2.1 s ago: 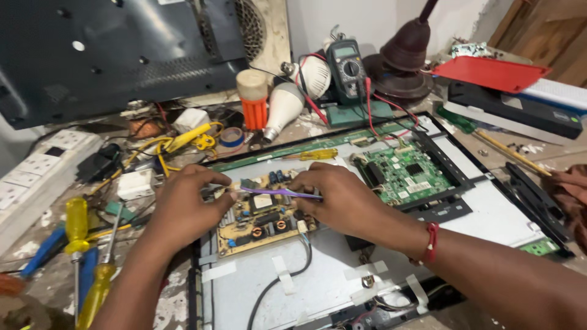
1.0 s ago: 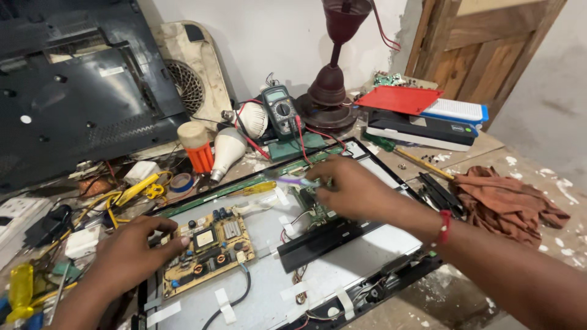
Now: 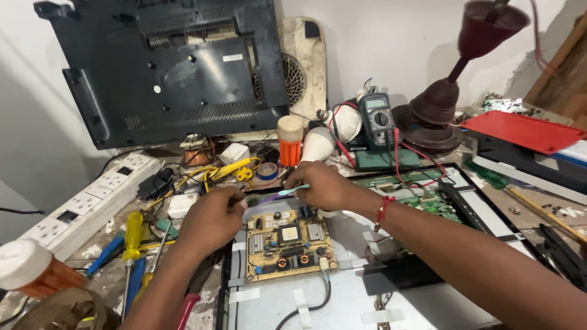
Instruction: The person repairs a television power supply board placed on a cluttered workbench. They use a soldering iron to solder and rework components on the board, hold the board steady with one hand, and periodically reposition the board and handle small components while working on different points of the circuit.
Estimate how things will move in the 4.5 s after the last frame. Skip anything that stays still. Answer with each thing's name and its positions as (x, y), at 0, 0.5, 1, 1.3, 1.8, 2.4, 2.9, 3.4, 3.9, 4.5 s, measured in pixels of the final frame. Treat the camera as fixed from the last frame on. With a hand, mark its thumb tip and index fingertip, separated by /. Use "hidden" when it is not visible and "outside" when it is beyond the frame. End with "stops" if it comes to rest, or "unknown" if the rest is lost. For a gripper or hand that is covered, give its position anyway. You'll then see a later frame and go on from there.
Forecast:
small silver screw: hidden hidden hidden hidden hidden hidden hidden (522, 213) (562, 192) outside
left hand: (243, 205)/(243, 198) (246, 214)/(244, 208) (249, 213)/(243, 205) (248, 208)/(240, 194) (411, 213)/(400, 197) (501, 207)/(487, 197) (493, 197)/(488, 182) (482, 200)/(472, 187) (528, 200)/(518, 192) (585, 213)/(582, 215)
right hand: (300, 196)/(290, 189) (298, 204)/(289, 197) (316, 194)/(308, 183) (368, 187)/(362, 173) (541, 195)/(536, 181) (535, 223)/(535, 217) (526, 217)/(528, 213) (533, 219)/(533, 216) (570, 198)/(572, 195) outside

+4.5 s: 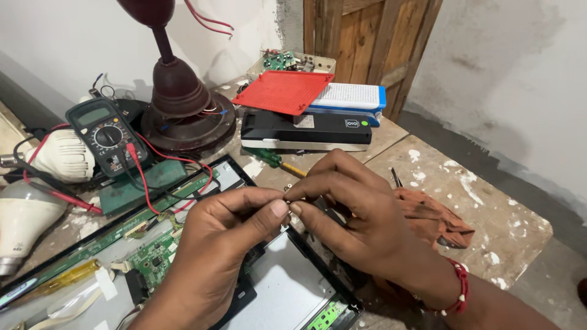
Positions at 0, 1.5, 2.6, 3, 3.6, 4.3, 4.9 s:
small silver screw: (287, 203) (192, 240) hidden outside outside outside outside
left hand: (279, 209)/(289, 204) (179, 258)/(200, 236) unknown
right hand: (300, 210)/(293, 193) (205, 253)/(192, 234) unknown

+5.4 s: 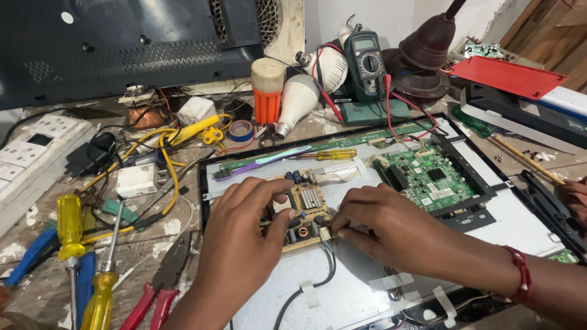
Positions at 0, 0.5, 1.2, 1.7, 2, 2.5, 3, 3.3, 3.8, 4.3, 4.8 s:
small yellow tester screwdriver: (327, 155) (327, 155) (327, 155) (327, 155) (335, 163) (335, 151) (357, 175) (342, 187) (365, 182) (384, 183) (367, 201)
left hand: (288, 215)/(287, 186) (290, 216)/(289, 187) (288, 211)/(284, 187) (282, 201)/(273, 183) (281, 191)/(270, 176) (295, 186)/(284, 171) (353, 187)/(350, 181) (333, 188)/(332, 179) (345, 208)/(341, 197) (318, 213)/(311, 193) (310, 218)/(304, 199)
right hand: (345, 239)/(339, 230) (343, 240)/(343, 231) (367, 177)/(367, 163) (358, 155)/(354, 150) (366, 152)/(356, 144) (365, 156)/(351, 149) (421, 183)/(403, 188) (418, 189)/(395, 199) (426, 176)/(413, 169) (412, 170)/(399, 165) (389, 193)/(376, 182)

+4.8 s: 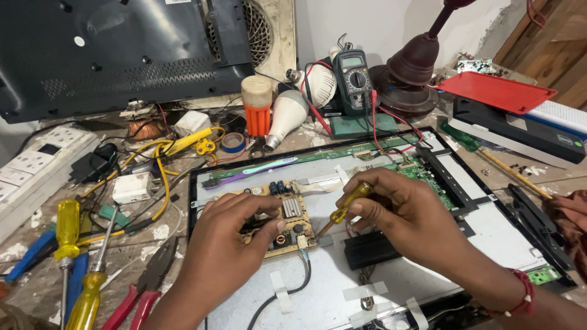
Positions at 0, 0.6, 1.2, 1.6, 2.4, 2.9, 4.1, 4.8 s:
small yellow tester screwdriver: (342, 211) (337, 216) (340, 222) (342, 222) (340, 222) (338, 222) (337, 223) (321, 225)
left hand: (280, 226)/(275, 208) (284, 225)/(280, 208) (310, 234)/(309, 219) (311, 235)/(309, 218) (302, 229)/(304, 213) (296, 228)/(296, 212) (293, 227)/(292, 214) (312, 243)/(313, 229)
right hand: (355, 203)/(346, 192) (346, 215)/(345, 201) (350, 227)/(351, 206) (356, 221)/(357, 206) (355, 220)/(347, 202) (352, 220)/(343, 200) (350, 225)/(344, 203) (331, 235)/(345, 213)

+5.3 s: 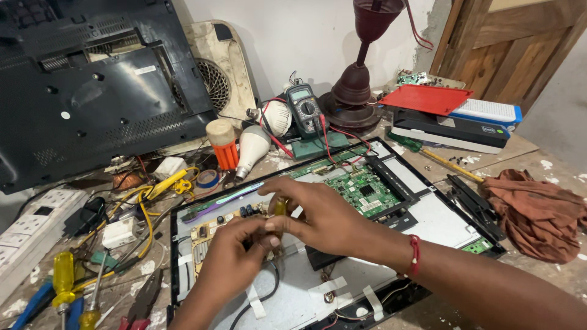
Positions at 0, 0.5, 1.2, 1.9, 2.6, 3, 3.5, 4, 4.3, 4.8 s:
small yellow tester screwdriver: (279, 226) (273, 228) (219, 219) (223, 220) (223, 220) (225, 220) (221, 219) (214, 201) (224, 201) (226, 199)
left hand: (277, 243)/(276, 231) (274, 240)/(271, 232) (226, 233)/(228, 233) (230, 236)/(233, 237) (233, 237)/(234, 238) (235, 238)/(236, 240) (231, 236)/(233, 237) (219, 205)/(219, 214) (227, 203)/(227, 210) (229, 202)/(227, 209)
right hand: (271, 225)/(270, 198) (285, 215)/(281, 198) (284, 277)/(284, 275) (280, 252)/(275, 250) (278, 257)/(275, 255) (280, 256)/(278, 252) (284, 255)/(276, 254) (281, 257)/(276, 253) stops

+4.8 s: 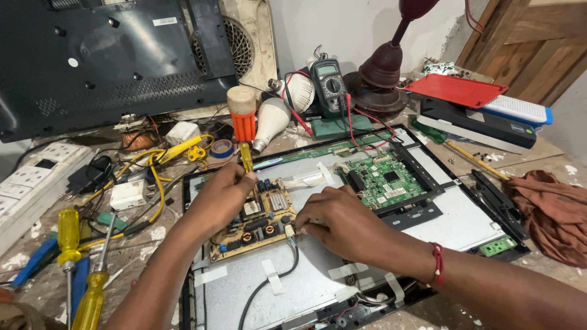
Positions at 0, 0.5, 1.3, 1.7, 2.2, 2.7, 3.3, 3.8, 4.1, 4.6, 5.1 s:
small yellow tester screwdriver: (249, 171) (248, 172) (249, 171) (249, 170) (249, 171) (248, 170) (249, 170) (249, 172) (249, 172) (259, 165) (345, 143)
left hand: (254, 174)/(249, 182) (255, 175)/(248, 184) (254, 177)/(248, 185) (254, 176)/(249, 185) (255, 175)/(250, 185) (253, 177)/(248, 186) (254, 175)/(250, 184) (255, 175)/(249, 184) (254, 176)/(250, 184) (264, 170)/(258, 179) (333, 196)/(325, 161)
right hand: (306, 234)/(301, 230) (307, 233)/(304, 230) (306, 236)/(307, 231) (308, 235)/(307, 231) (307, 233)/(306, 227) (309, 241)/(307, 230) (309, 237)/(311, 230) (309, 240)/(310, 232) (308, 245)/(308, 230) (312, 205)/(313, 200) (335, 141)/(324, 152)

